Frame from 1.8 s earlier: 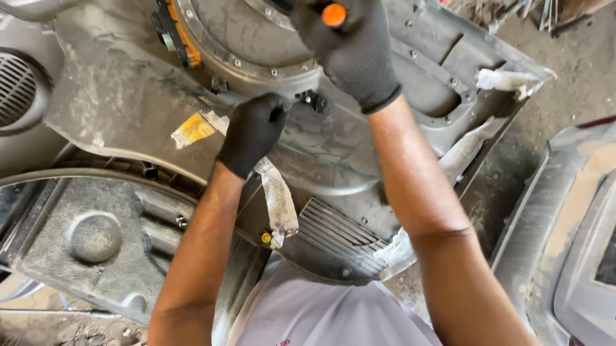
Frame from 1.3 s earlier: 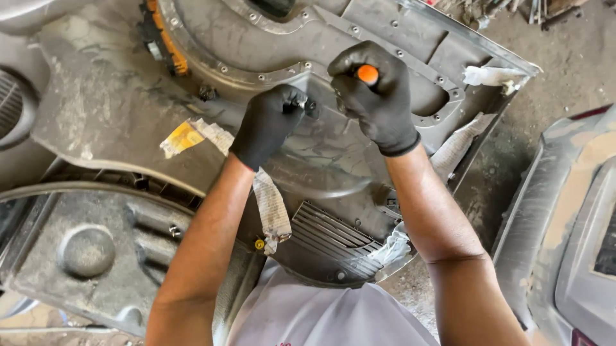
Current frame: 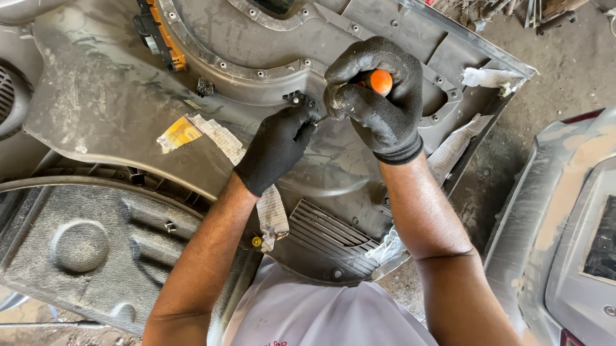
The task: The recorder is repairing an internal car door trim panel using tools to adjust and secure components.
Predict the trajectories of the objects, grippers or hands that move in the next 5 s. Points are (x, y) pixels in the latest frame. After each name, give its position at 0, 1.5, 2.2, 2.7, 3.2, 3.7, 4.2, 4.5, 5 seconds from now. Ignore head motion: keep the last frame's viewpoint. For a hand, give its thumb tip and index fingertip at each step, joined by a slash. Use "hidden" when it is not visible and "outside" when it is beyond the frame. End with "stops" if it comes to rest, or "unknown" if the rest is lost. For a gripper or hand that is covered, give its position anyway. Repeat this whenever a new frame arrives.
orange and black screwdriver: (364, 89) (325, 51) (326, 55) (328, 58) (326, 54) (326, 49) (321, 35) (308, 36) (303, 53)
small silver screw: (315, 123) (292, 91) (297, 94) (295, 98) (295, 98) (296, 95) hidden hidden hidden
left hand: (313, 126)/(315, 110) (293, 87)/(292, 81) (302, 91)/(301, 93) (298, 96)/(301, 90) (300, 99)/(306, 86) (300, 94)/(306, 85) (311, 81)/(306, 68) (307, 77)/(297, 69) (310, 72)/(304, 62)
right hand: (338, 97)/(339, 74) (302, 45)/(320, 38) (302, 58)/(321, 45) (304, 60)/(321, 47) (302, 55)/(320, 44) (298, 51)/(319, 40) (290, 37)/(316, 36) (293, 43)/(314, 23) (291, 46)/(291, 17)

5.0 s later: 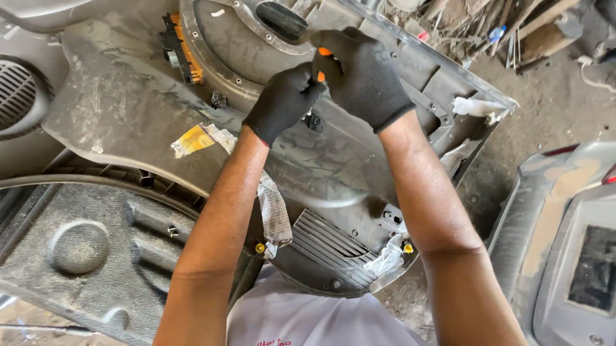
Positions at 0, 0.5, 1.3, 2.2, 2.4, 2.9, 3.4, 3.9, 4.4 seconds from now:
orange and black screwdriver: (321, 69) (325, 58) (318, 65) (325, 49) (309, 56) (329, 39) (321, 52) (327, 74) (328, 76)
left hand: (325, 87)/(319, 76) (323, 85)/(315, 63) (327, 78)/(321, 69) (324, 74)/(320, 76) (317, 77)/(316, 82) (184, 112)/(180, 99) (167, 234)/(163, 227) (173, 231)/(172, 222) (154, 222)/(153, 213)
right hand: (315, 62)/(318, 35) (305, 60)/(333, 52) (314, 59)/(324, 46) (310, 44)/(326, 28) (310, 53)/(311, 25) (320, 50)/(319, 23) (336, 39)/(336, 41) (326, 62)/(329, 61) (320, 51)/(329, 55)

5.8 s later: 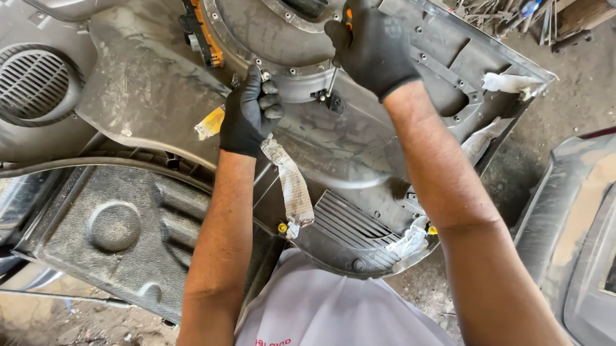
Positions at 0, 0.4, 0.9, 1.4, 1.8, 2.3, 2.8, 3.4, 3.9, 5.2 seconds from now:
orange and black screwdriver: (343, 46) (331, 46) (320, 40) (289, 56) (284, 58) (277, 66) (296, 78) (284, 78) (287, 76) (306, 63)
small silver screw with washer: (266, 76) (280, 78) (274, 81) (259, 81) (256, 81) (251, 81) (248, 79) (245, 81) (245, 82) (253, 85)
left hand: (251, 69)/(260, 80) (273, 79)/(277, 80) (269, 80)/(270, 82) (257, 79)/(259, 84) (254, 78)/(258, 83) (248, 77)/(255, 82) (243, 77)/(251, 80) (241, 77)/(250, 81) (244, 79)/(250, 83) (248, 83)/(249, 84)
right hand: (334, 23)/(347, 13) (320, 28)/(326, 13) (306, 18)/(312, 6) (292, 50)/(303, 21) (286, 57)/(297, 27) (281, 62)/(291, 33) (306, 84)/(308, 61) (296, 84)/(295, 59) (299, 81)/(298, 55) (336, 52)/(327, 35)

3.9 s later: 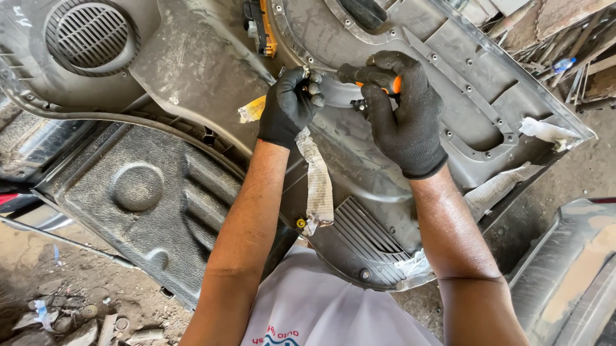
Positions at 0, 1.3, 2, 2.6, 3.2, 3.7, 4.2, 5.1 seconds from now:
orange and black screwdriver: (362, 76) (383, 69) (370, 55) (332, 31) (327, 22) (320, 15) (308, 12) (287, 6)
left hand: (302, 68)/(307, 73) (306, 73)/(307, 74) (302, 56)/(300, 67) (299, 59)/(294, 63) (298, 57)/(294, 58) (300, 53)/(297, 55) (310, 56)/(304, 55) (298, 39)/(296, 44)
right hand: (371, 83)/(380, 59) (416, 68)/(414, 49) (390, 46)/(397, 36) (326, 30)/(333, 11) (317, 21)/(325, 4) (311, 19)/outside (288, 2)/(308, 8) (287, 8)/outside

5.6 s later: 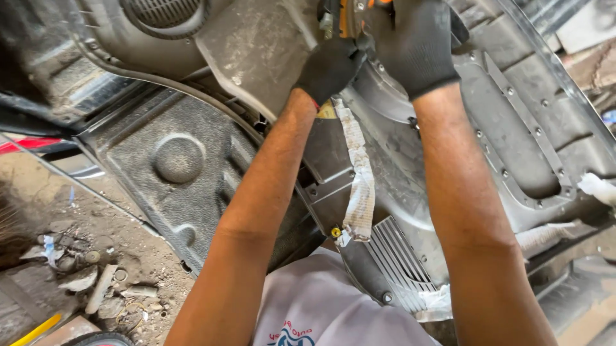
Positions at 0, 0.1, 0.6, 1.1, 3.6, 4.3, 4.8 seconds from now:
orange and black screwdriver: (372, 10) (373, 10) (381, 15) (366, 26) hidden (362, 8) outside
left hand: (370, 45)/(365, 55) (372, 54)/(369, 57) (368, 51)/(364, 55) (367, 51)/(360, 59) (357, 61)/(350, 62) (364, 70)/(369, 55) (350, 63)/(355, 58)

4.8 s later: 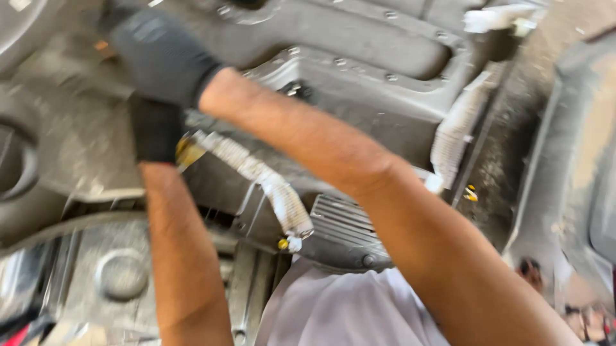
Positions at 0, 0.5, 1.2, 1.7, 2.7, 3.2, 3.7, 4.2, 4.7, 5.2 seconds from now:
orange and black screwdriver: (104, 46) (107, 43) (111, 38) (123, 44) (214, 185) (281, 112) (291, 103) (186, 88) (161, 90) (155, 91)
small silver screw with washer: hidden hidden hidden hidden (200, 178) (225, 165) (212, 152) (192, 122) (188, 128) hidden
left hand: (178, 87)/(178, 78) (165, 86)/(163, 85) (156, 92)/(153, 92) (162, 139)/(162, 131) (199, 188)/(198, 171) (225, 176)/(226, 159) (210, 157)/(206, 141) (187, 125)/(183, 118) (178, 130)/(186, 123) (186, 130)/(192, 126)

